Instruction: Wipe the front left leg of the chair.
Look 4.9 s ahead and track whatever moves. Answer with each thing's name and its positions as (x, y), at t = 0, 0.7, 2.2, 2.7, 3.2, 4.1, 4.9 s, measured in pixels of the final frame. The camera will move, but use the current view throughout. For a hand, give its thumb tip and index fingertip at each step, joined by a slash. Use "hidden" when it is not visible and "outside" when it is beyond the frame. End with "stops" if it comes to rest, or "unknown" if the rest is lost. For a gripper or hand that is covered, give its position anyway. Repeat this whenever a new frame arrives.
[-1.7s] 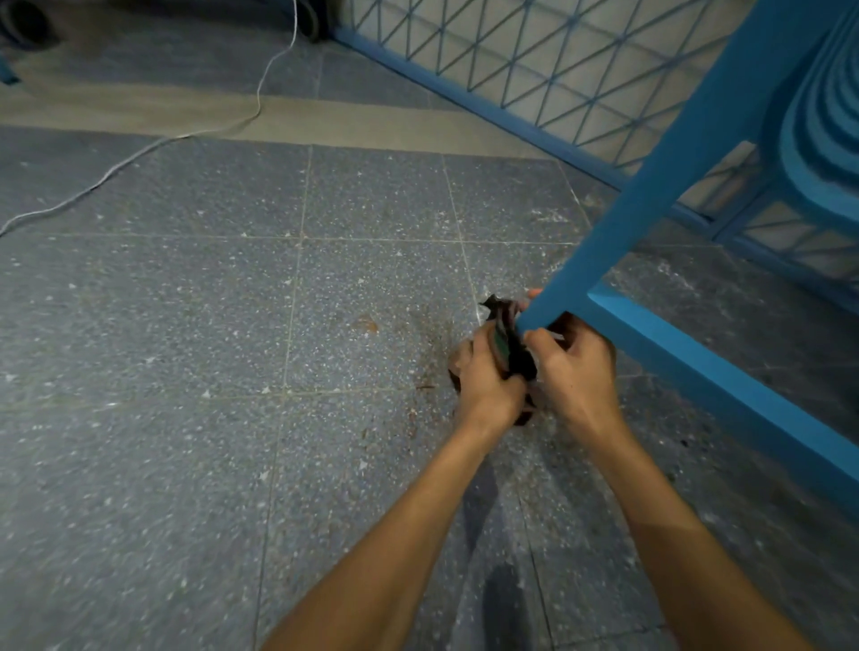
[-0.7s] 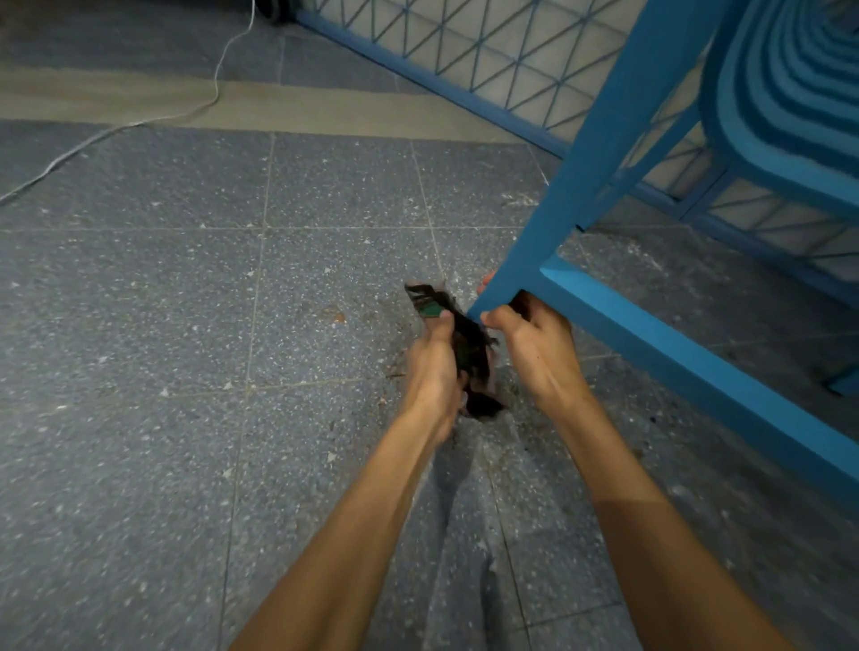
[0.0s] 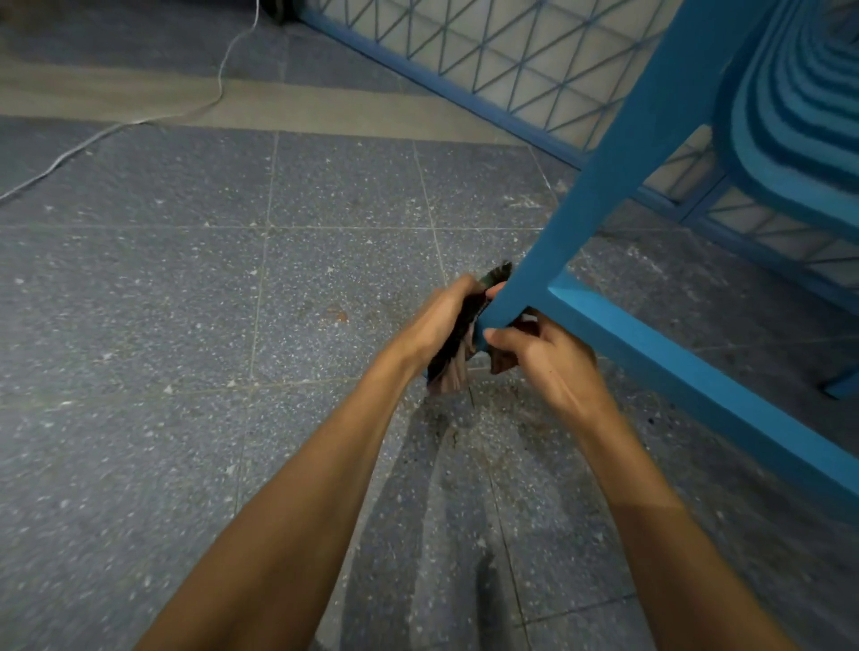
patterned cleaning cloth: (460, 342) (489, 348) (456, 350) (413, 388) (492, 345) (477, 325) (510, 343)
left hand: (483, 281)/(493, 312) (515, 285)/(519, 316) (451, 296)/(488, 309) (460, 306)/(503, 310) (458, 288)/(495, 295) (467, 293)/(490, 295) (500, 287)/(546, 261)
right hand: (483, 328)/(486, 302) (536, 332)/(508, 329) (477, 333)/(534, 320) (432, 380)/(445, 370) (482, 335)/(514, 331) (484, 297)/(506, 301) (584, 265)/(610, 258)

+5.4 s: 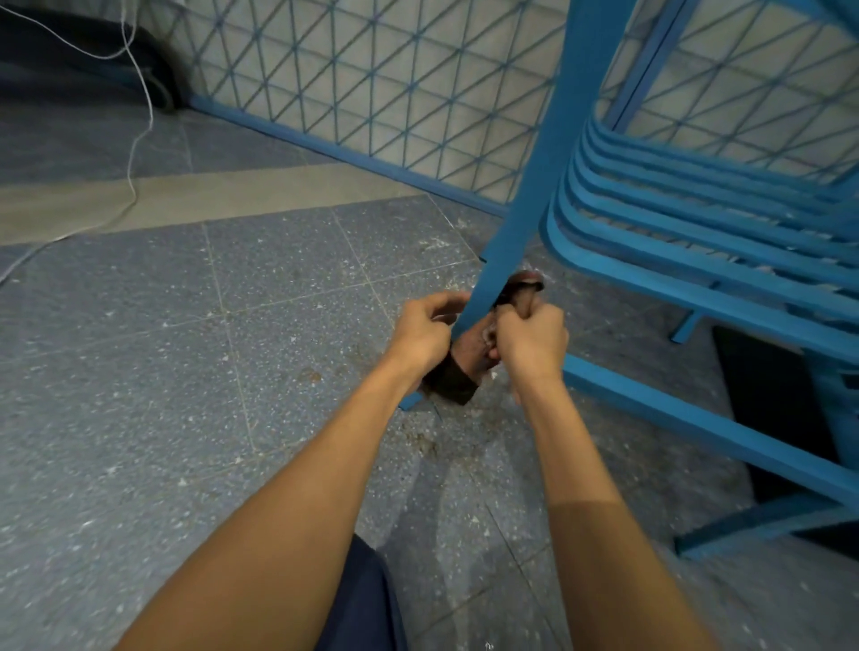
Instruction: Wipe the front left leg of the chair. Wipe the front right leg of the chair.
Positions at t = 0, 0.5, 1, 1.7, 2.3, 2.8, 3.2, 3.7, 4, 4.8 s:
patterned cleaning cloth: (474, 349) (505, 365) (610, 404) outside (852, 546) outside (761, 560) (813, 526) (736, 572) (738, 544)
left hand: (452, 328)/(475, 300) (479, 322)/(488, 306) (477, 333)/(457, 339) (810, 454)/(794, 412) (832, 480)/(806, 448) (837, 481)/(804, 448) (831, 477)/(810, 446) (828, 476)/(804, 445) (829, 478)/(801, 444) (764, 485)/(830, 456)
right hand: (501, 308)/(493, 316) (508, 313)/(510, 307) (646, 420)/(629, 380) outside outside/(852, 531) (852, 510)/outside (767, 540)/(785, 521) (800, 511)/(849, 496) (731, 559)/(750, 539) (719, 542)/(753, 524)

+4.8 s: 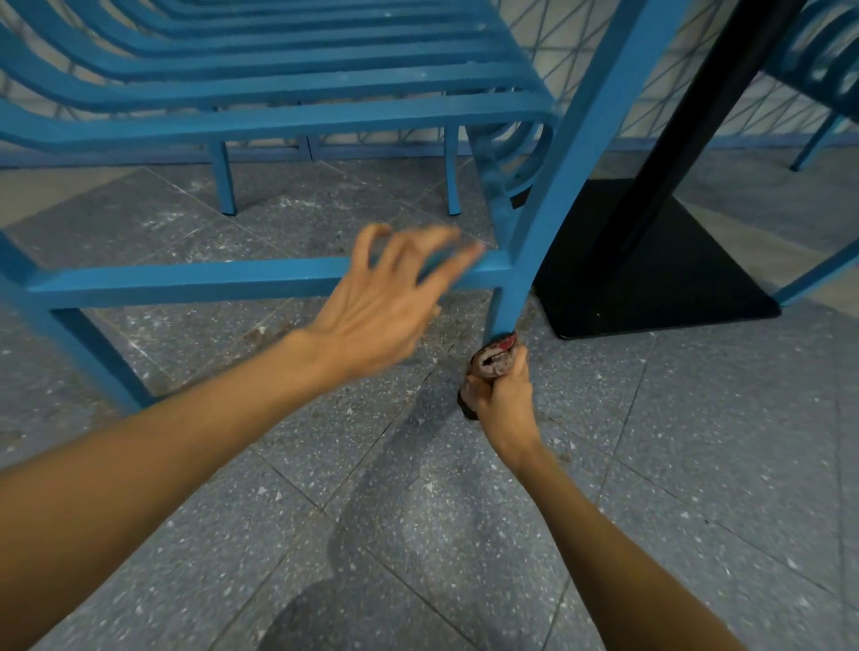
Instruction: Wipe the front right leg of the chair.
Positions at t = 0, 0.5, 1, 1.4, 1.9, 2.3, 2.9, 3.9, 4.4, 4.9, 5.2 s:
patterned cleaning cloth: (486, 373) (457, 361) (484, 308) (485, 318) (492, 313) (494, 308) (476, 320) (481, 377) (503, 385) (492, 369) (490, 378)
left hand: (434, 306)/(463, 246) (489, 354)/(471, 354) (519, 334)/(485, 277) (504, 337)/(501, 297) (514, 357)/(498, 296) (510, 347)/(497, 282) (502, 383)/(467, 311) (499, 430)/(493, 357) (470, 373)/(474, 321) (493, 364)/(502, 318) (484, 364)/(494, 315)
right hand: (470, 381)/(492, 348) (475, 408)/(465, 379) (547, 342)/(543, 300) (524, 305)/(503, 274) (519, 303)/(507, 311) (521, 303)/(500, 298) (521, 302)/(500, 290) (501, 381)/(503, 359) (522, 381)/(512, 362) (479, 382)/(498, 328) (479, 394)/(493, 353)

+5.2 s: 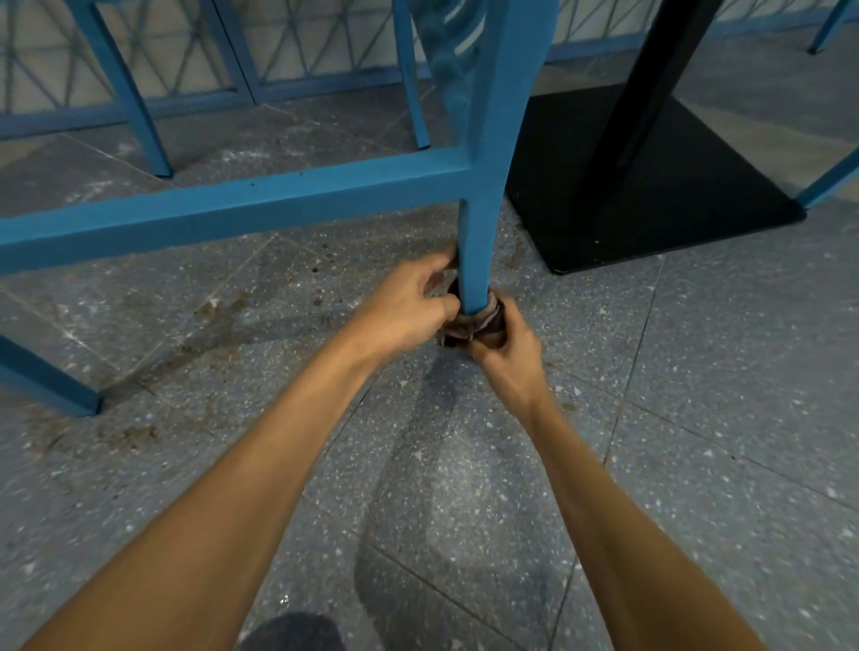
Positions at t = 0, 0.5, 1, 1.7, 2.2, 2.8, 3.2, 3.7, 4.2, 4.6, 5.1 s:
patterned cleaning cloth: (474, 325) (503, 343) (477, 327) (458, 288) (469, 234) (482, 284) (349, 173) (300, 143) (218, 175) (241, 237) (182, 238)
left hand: (460, 308)/(468, 246) (462, 304)/(469, 246) (452, 308)/(469, 251) (420, 292)/(444, 218) (406, 282)/(423, 243) (414, 284)/(431, 237) (223, 175)/(228, 166) (99, 144)/(128, 104) (113, 116)/(175, 83) (108, 197)/(160, 193) (103, 200)/(157, 200)
right hand: (463, 345)/(475, 296) (490, 358)/(501, 321) (461, 343)/(479, 289) (435, 302)/(480, 241) (436, 253)/(486, 172) (456, 292)/(473, 238) (338, 214)/(343, 123) (291, 148)/(291, 125) (221, 207)/(198, 156) (305, 304)/(276, 287) (204, 253)/(171, 183)

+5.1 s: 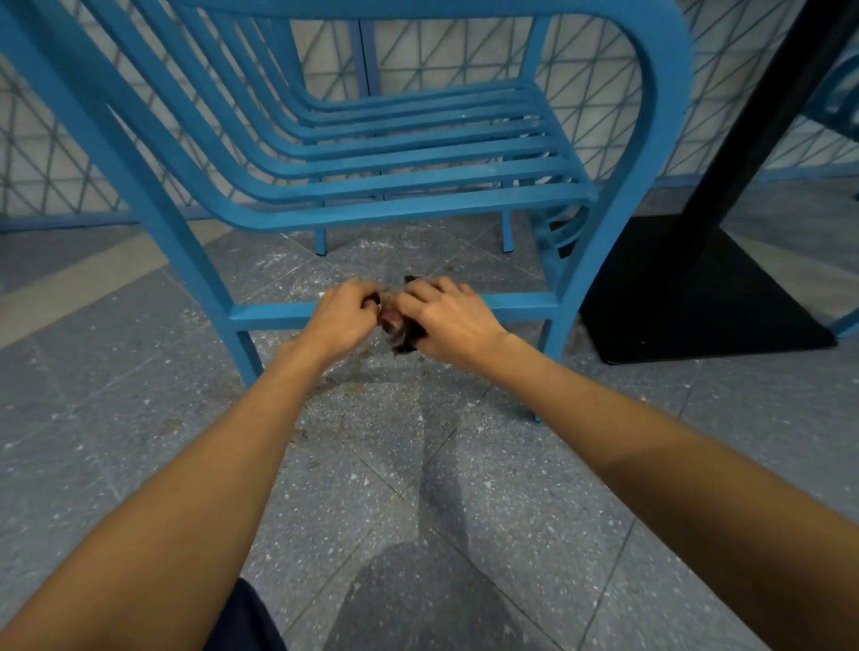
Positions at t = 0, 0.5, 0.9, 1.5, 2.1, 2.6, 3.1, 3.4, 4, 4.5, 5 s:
patterned cleaning cloth: (399, 323) (456, 244) (491, 318) (477, 307) (440, 298) (622, 321) (543, 362) (555, 395) (572, 415) (511, 404) (537, 404)
blue slatted metal chair: (409, 154) (409, 154) (409, 154) (409, 154) (409, 154) (409, 154) (409, 154) (409, 154) (409, 154) (409, 154) (375, 159)
left hand: (367, 302)/(385, 301) (369, 297)/(385, 298) (393, 284)/(390, 276) (422, 313)/(439, 291) (386, 294)/(403, 267) (541, 302)/(535, 289) (548, 287)/(555, 290) (550, 288)/(556, 291) (565, 300)/(556, 284) (559, 307)/(521, 295) (512, 304)/(482, 294)
right hand: (409, 333)/(398, 295) (444, 256)/(457, 247) (497, 332)/(493, 308) (479, 321)/(475, 289) (437, 313)/(427, 297) (617, 338)/(613, 303) (534, 370)/(547, 342) (557, 397)/(556, 379) (566, 427)/(570, 408) (495, 401)/(515, 392) (544, 419)/(540, 399)

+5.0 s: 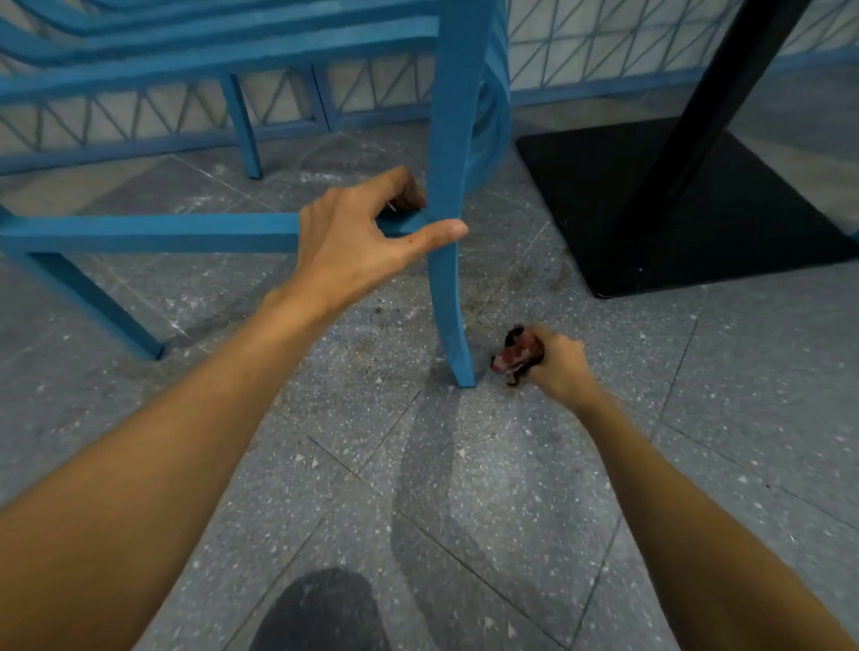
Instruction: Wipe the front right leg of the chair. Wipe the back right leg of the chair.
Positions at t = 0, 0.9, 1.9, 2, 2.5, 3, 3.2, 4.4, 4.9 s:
patterned cleaning cloth: (517, 354) (443, 301) (520, 160) (515, 156) (342, 286) (287, 185) (264, 225) (230, 334) (536, 217)
blue slatted metal chair: (289, 47) (270, 43) (247, 3) (237, 3) (200, 62) (129, 93) (104, 86) (122, 21) (122, 21)
left hand: (464, 212)/(425, 207) (461, 217)/(423, 204) outside outside unknown
right hand: (526, 371)/(520, 348) (435, 304)/(438, 275) (512, 138)/(488, 87) (493, 135)/(466, 87) (337, 266)/(277, 196) (238, 154)/(219, 104) (226, 203)/(198, 172) (187, 312)/(180, 228) (524, 173)/(536, 139)

